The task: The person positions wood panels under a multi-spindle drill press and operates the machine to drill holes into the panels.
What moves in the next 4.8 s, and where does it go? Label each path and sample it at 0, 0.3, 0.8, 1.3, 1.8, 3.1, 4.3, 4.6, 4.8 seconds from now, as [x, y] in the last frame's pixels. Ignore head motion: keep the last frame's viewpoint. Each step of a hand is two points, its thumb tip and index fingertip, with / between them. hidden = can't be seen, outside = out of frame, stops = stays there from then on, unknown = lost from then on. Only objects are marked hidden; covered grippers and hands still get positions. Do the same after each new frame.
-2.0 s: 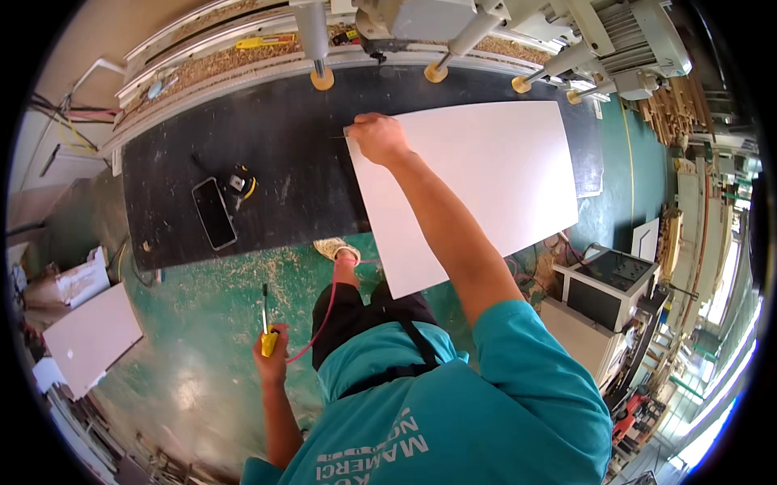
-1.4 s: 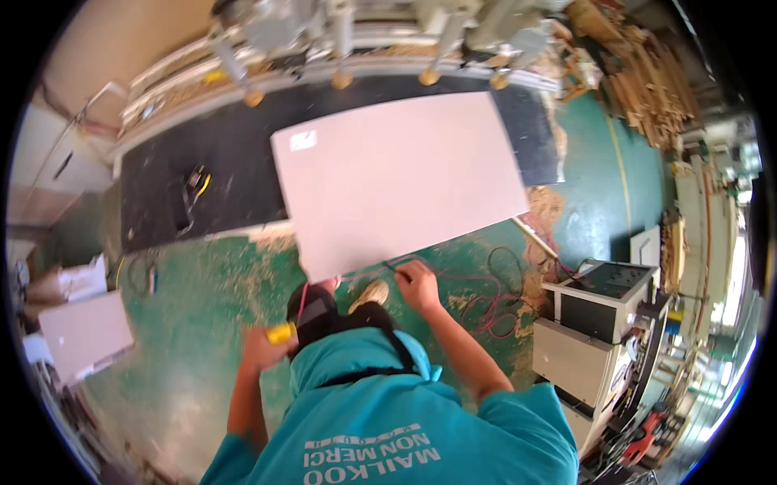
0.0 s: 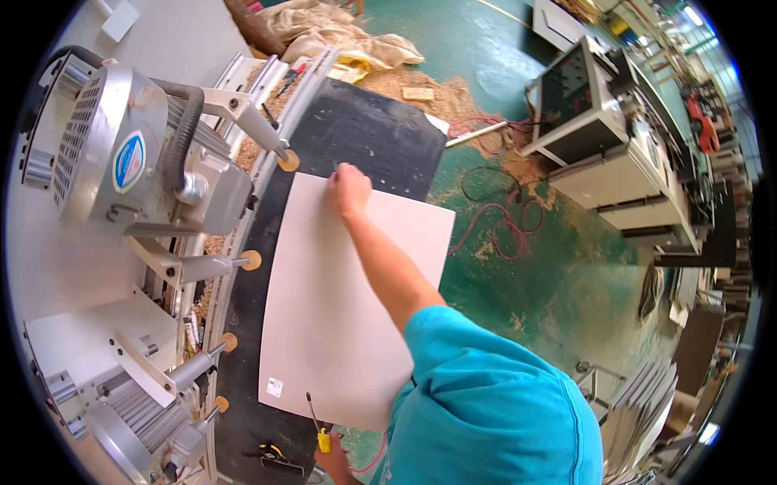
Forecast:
yellow air blow gun with pink hose: [324, 440] [315, 441] [344, 444] [376, 456] [400, 478] [382, 480] [412, 453] [426, 455] [427, 455]
left hand: [334, 434]/[335, 437] [324, 434]/[326, 436] [355, 440]/[351, 445] [386, 448]/[383, 454] [405, 473]/[403, 474] [388, 476]/[390, 475] [266, 384]/[257, 382] [255, 383]/[252, 382] [257, 385]/[256, 383]
right hand: [339, 176]/[345, 178] [513, 242]/[514, 242] [464, 196]/[463, 194] [453, 203]/[452, 202] [401, 393]/[398, 390] [234, 445]/[229, 447] [407, 461]/[409, 451] [416, 459]/[416, 449] [420, 455]/[421, 445]

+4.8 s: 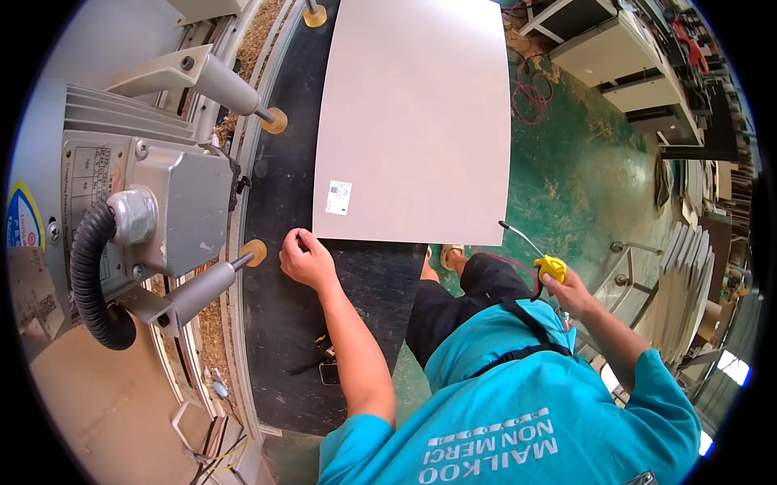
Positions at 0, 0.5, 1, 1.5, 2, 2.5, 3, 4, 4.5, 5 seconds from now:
pale wood panel with small white label: [413, 121] [413, 121] [413, 121] [413, 121] [374, 95] [353, 96] [361, 92] [368, 87] stops
yellow air blow gun with pink hose: [551, 268] [558, 248] [583, 182] [516, 62] outside [460, 38] [423, 44] [395, 110] stops
yellow and black tape measure: [328, 347] [328, 347] [328, 347] [328, 347] [328, 347] [328, 347] [328, 347] [391, 169] [390, 88] outside
left hand: [301, 231]/[299, 231] [301, 232]/[301, 233] [298, 229]/[298, 230] [415, 275]/[400, 285] [467, 220]/[430, 234] [436, 229]/[391, 234] [433, 227]/[393, 220] [398, 148]/[370, 154] [361, 192]/[364, 198] [210, 387]/[212, 368]
right hand: [546, 268]/[538, 260] [549, 255]/[545, 248] [567, 190]/[566, 191] [504, 59]/[498, 67] [455, 5]/[456, 5] [447, 31]/[445, 34] [434, 63]/[410, 31] [424, 162]/[357, 153] [408, 74]/[383, 83] outside

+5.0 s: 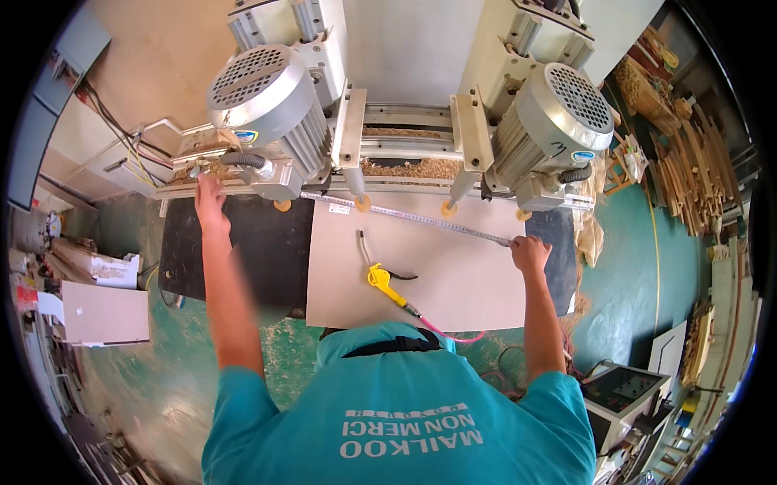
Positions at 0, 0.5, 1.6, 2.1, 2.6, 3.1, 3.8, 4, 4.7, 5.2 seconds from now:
yellow air blow gun with pink hose: [381, 280] [381, 280] [381, 280] [381, 280] [381, 280] [381, 280] [381, 280] [403, 285] [542, 419] [483, 414]
yellow and black tape measure: [517, 244] [546, 225] [529, 220] [538, 222] [540, 222] [538, 230] [285, 276] [275, 274] [240, 267] [240, 267]
left hand: [201, 177]/[211, 176] [253, 145]/[251, 145] [258, 163]/[280, 157] [252, 163]/[286, 150] [265, 159]/[288, 137] [265, 203]/[287, 188] [289, 274]/[282, 257] [265, 276]/[258, 256] [334, 325]/[370, 288] [336, 327]/[368, 284]
right hand: [514, 242]/[518, 244] [547, 224]/[550, 226] [533, 224]/[538, 221] [533, 210]/[542, 195] [534, 208]/[543, 194] [530, 233]/[535, 232] [350, 289]/[356, 262] [416, 301]/[419, 274] [542, 414]/[539, 407] [477, 408]/[477, 403]

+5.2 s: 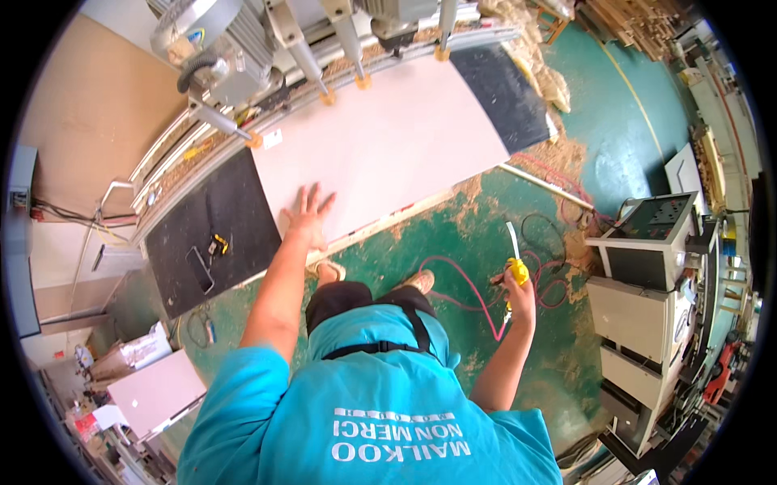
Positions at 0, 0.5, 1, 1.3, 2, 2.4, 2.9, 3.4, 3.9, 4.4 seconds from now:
pale wood panel with small white label: [376, 145] [376, 145] [376, 145] [376, 145] [376, 145] [375, 150] [388, 161] [371, 190] [379, 175] [342, 108]
yellow air blow gun with pink hose: [517, 272] [556, 267] [530, 354] [541, 373] [542, 327] [458, 307] [433, 313] [466, 313] [594, 221] [470, 198]
left hand: [324, 251]/[333, 194] [397, 217]/[400, 161] [397, 159]/[393, 121] [427, 113]/[420, 67] [322, 240]/[300, 219] [289, 226]/[270, 227] [341, 253]/[338, 251] [360, 290]/[349, 262] [309, 257]/[321, 226] [234, 161]/[245, 149]
right hand: [509, 271]/[507, 266] [538, 276]/[548, 262] [513, 355]/[518, 335] [521, 371]/[529, 353] [530, 329]/[541, 318] [456, 308]/[464, 291] [430, 323]/[443, 303] [482, 300]/[481, 297] [575, 236]/[569, 223] [457, 198]/[462, 205]

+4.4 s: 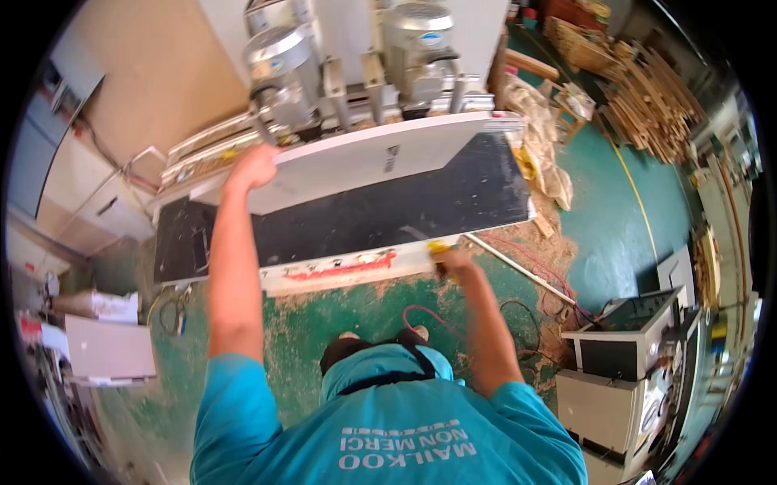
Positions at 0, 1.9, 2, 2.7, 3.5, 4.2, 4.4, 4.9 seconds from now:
pale wood panel with small white label: [358, 158] [362, 263] [359, 261] outside outside outside outside outside
yellow air blow gun with pink hose: [438, 250] [487, 187] stops
left hand: [269, 166]/[279, 161] [318, 347]/[328, 343] [320, 352]/[330, 348] outside/[409, 481] [500, 455]/[492, 460] outside outside outside
right hand: [431, 253]/[434, 261] [434, 143]/[440, 148] [427, 140]/[433, 146] [263, 427]/[254, 427] outside outside outside outside

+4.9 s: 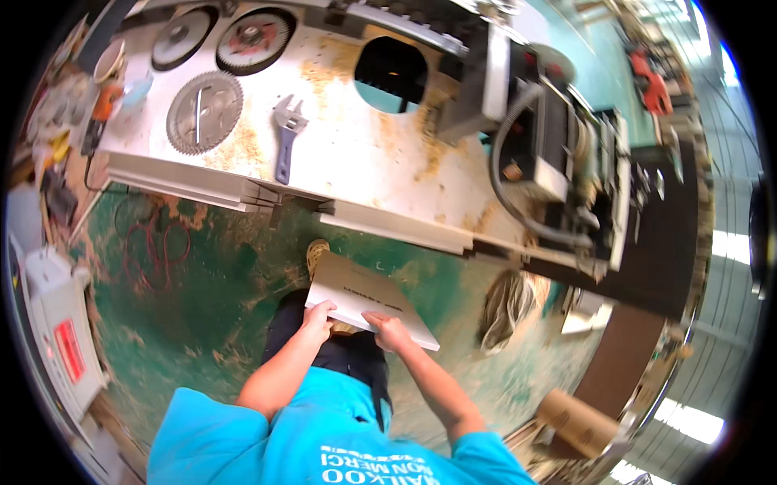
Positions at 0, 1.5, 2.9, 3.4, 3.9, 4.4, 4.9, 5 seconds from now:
pale wood panel with small white label: [368, 301] [389, 227] hidden hidden hidden hidden hidden hidden
wood panel with printed logo film: hidden hidden outside outside outside outside [173, 477] [148, 459]
left hand: [334, 305]/[330, 295] [353, 278]/[350, 259] outside outside outside outside outside/[189, 484] [169, 477]/[160, 468]
right hand: [379, 332]/[363, 314] [415, 332]/[410, 326] [224, 364]/[225, 359] [192, 419]/[192, 416] outside [176, 471]/[178, 464] [109, 388]/[116, 388] [93, 369]/[101, 366]

